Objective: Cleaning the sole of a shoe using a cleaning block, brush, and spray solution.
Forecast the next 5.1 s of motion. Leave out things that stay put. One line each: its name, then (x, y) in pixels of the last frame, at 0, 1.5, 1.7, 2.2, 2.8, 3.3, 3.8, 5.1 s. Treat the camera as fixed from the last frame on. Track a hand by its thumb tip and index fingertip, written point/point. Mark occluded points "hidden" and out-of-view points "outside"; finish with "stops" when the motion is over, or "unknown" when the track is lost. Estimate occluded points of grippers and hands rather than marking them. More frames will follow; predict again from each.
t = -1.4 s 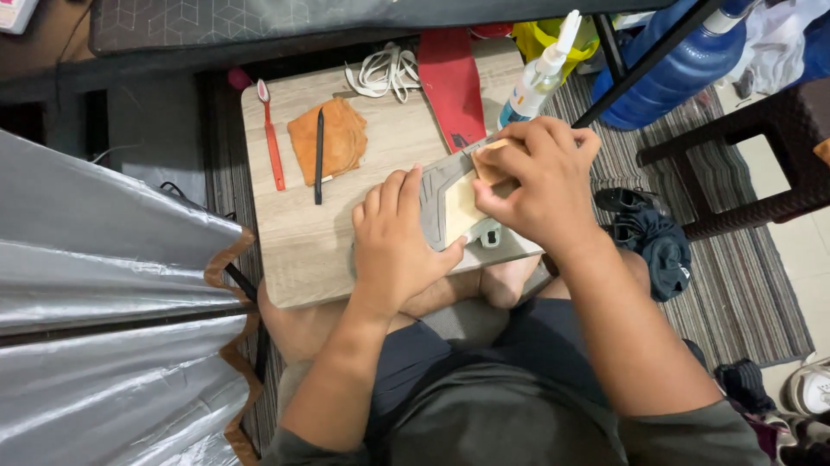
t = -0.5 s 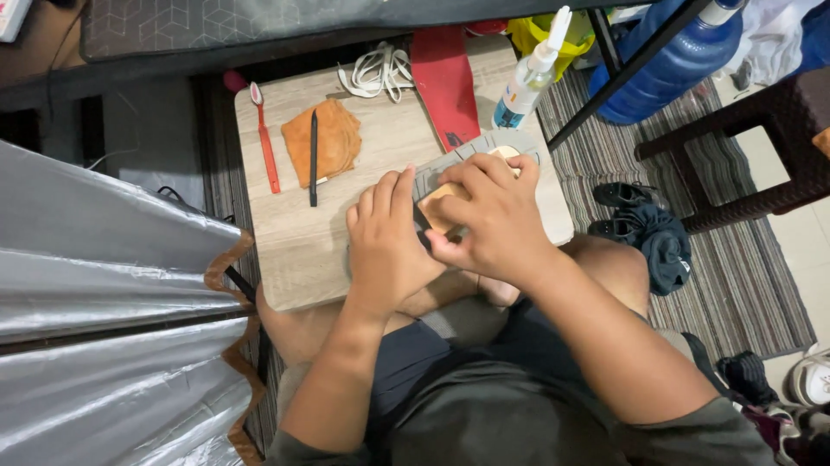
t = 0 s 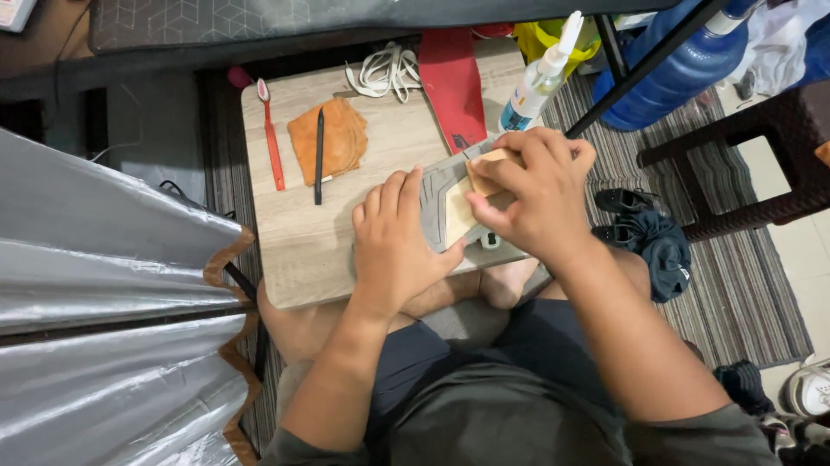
wooden scrub brush: (499, 171) (458, 208) (487, 193) (475, 199) (484, 186) (494, 171) (527, 151) (531, 152)
right hand: (465, 193)/(476, 172) (427, 234)/(437, 213) (461, 220)/(469, 199) (443, 214)/(451, 195) (463, 204)/(463, 176) (474, 194)/(488, 175) (498, 168)/(517, 145) (501, 170)/(520, 147)

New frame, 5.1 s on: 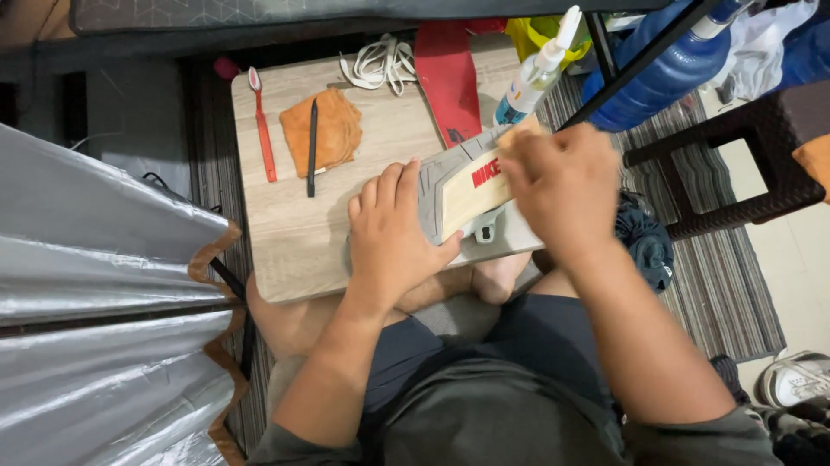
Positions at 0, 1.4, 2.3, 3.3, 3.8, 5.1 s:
wooden scrub brush: (527, 145) (527, 148) (450, 204) (498, 160) (456, 192) (445, 201)
left hand: (458, 238)/(415, 162) (455, 240)/(415, 163) (446, 236)/(411, 161) (454, 238)/(412, 162) (445, 234)/(412, 162) (439, 219)/(413, 159)
right hand: (497, 163)/(516, 140) (497, 172)/(512, 152) (436, 221)/(441, 201) (479, 177)/(489, 157) (444, 207)/(454, 194) (428, 208)/(435, 198)

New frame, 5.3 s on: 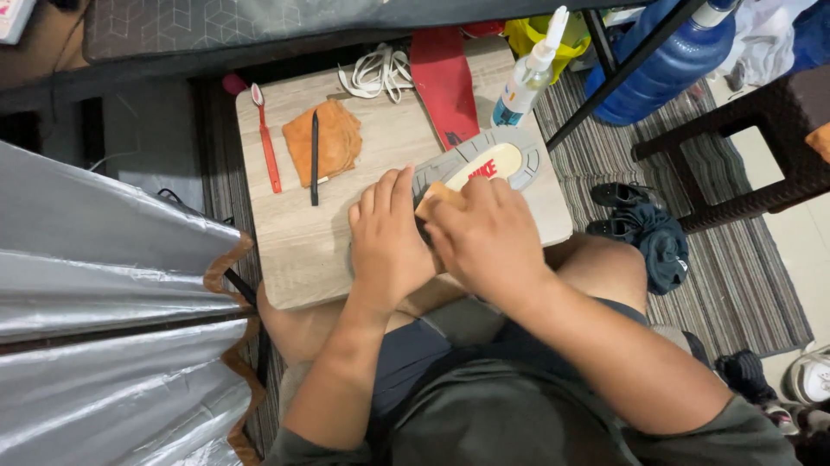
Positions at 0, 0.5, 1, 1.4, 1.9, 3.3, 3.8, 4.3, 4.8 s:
wooden scrub brush: (446, 207) (464, 185) (492, 175) (448, 200) (503, 169) (512, 153) (491, 159) (459, 206) (560, 223)
right hand: (434, 217)/(437, 200) (446, 199)/(455, 183) (473, 190)/(487, 176) (431, 211)/(441, 197) (487, 183)/(496, 166) (487, 173)/(500, 156) (475, 178)/(486, 161) (451, 223)/(453, 198) (591, 189)/(566, 194)

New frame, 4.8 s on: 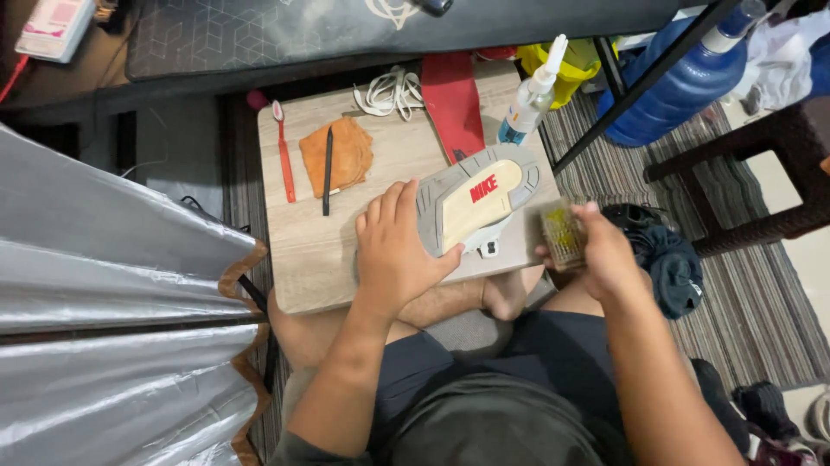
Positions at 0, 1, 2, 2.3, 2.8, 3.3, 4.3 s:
wooden scrub brush: (562, 234) (537, 225) stops
clear spray bottle with blue label: (530, 105) (530, 105) (530, 105) (530, 105) (541, 90) (550, 279) (507, 296)
right hand: (596, 203)/(572, 207) (526, 251)/(559, 203) (537, 232)/(576, 189) (557, 137)/(599, 100) (535, 92)/(567, 33) (539, 226)/(518, 195) (488, 244)/(474, 236)

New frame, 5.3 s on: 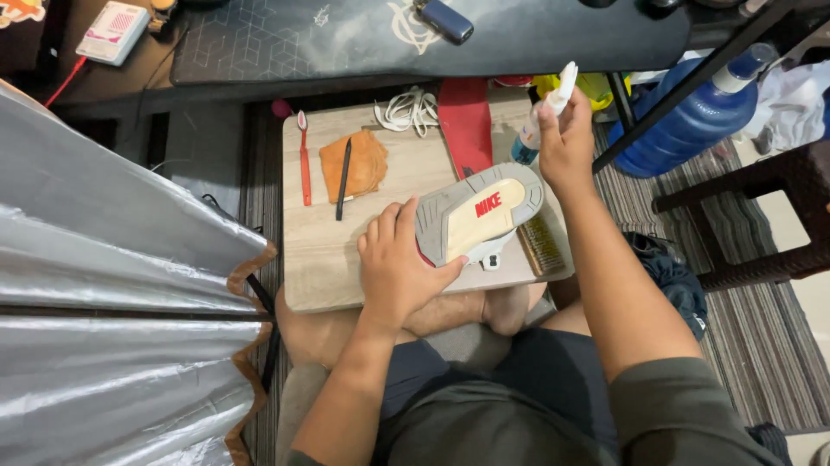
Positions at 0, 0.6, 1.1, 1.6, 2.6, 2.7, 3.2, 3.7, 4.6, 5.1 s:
wooden scrub brush: (538, 245) (538, 245) (570, 251) (476, 227) (479, 208) (462, 229) (460, 230) (457, 231) (481, 199) (494, 202)
right hand: (544, 112)/(560, 86) (516, 279)/(575, 219) (561, 261)/(615, 225) (474, 253)/(474, 225) (472, 221)/(485, 213) (454, 247)/(469, 235) (450, 247)/(464, 232) (446, 250)/(460, 235) (469, 226)/(484, 206) (482, 227)/(497, 208)

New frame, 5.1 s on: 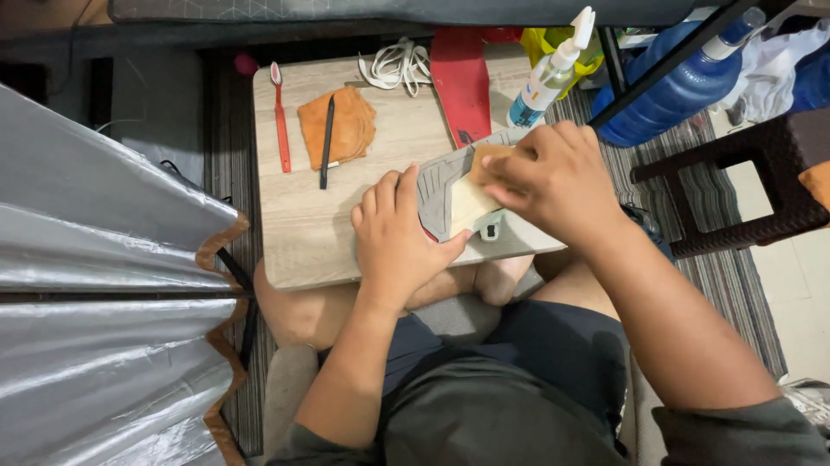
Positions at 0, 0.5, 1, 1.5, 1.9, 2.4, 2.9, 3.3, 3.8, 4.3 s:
wooden scrub brush: (498, 166) (492, 182) (481, 201) (473, 196) (537, 157) (504, 177) (491, 186) (510, 173) (522, 168) (530, 156)
right hand: (480, 194)/(495, 174) (479, 206)/(495, 189) (469, 222)/(482, 206) (460, 219)/(472, 201) (523, 182)/(535, 162) (493, 195)/(503, 179) (485, 202)/(493, 184) (500, 194)/(510, 174) (508, 186)/(523, 167) (509, 177)/(526, 159)

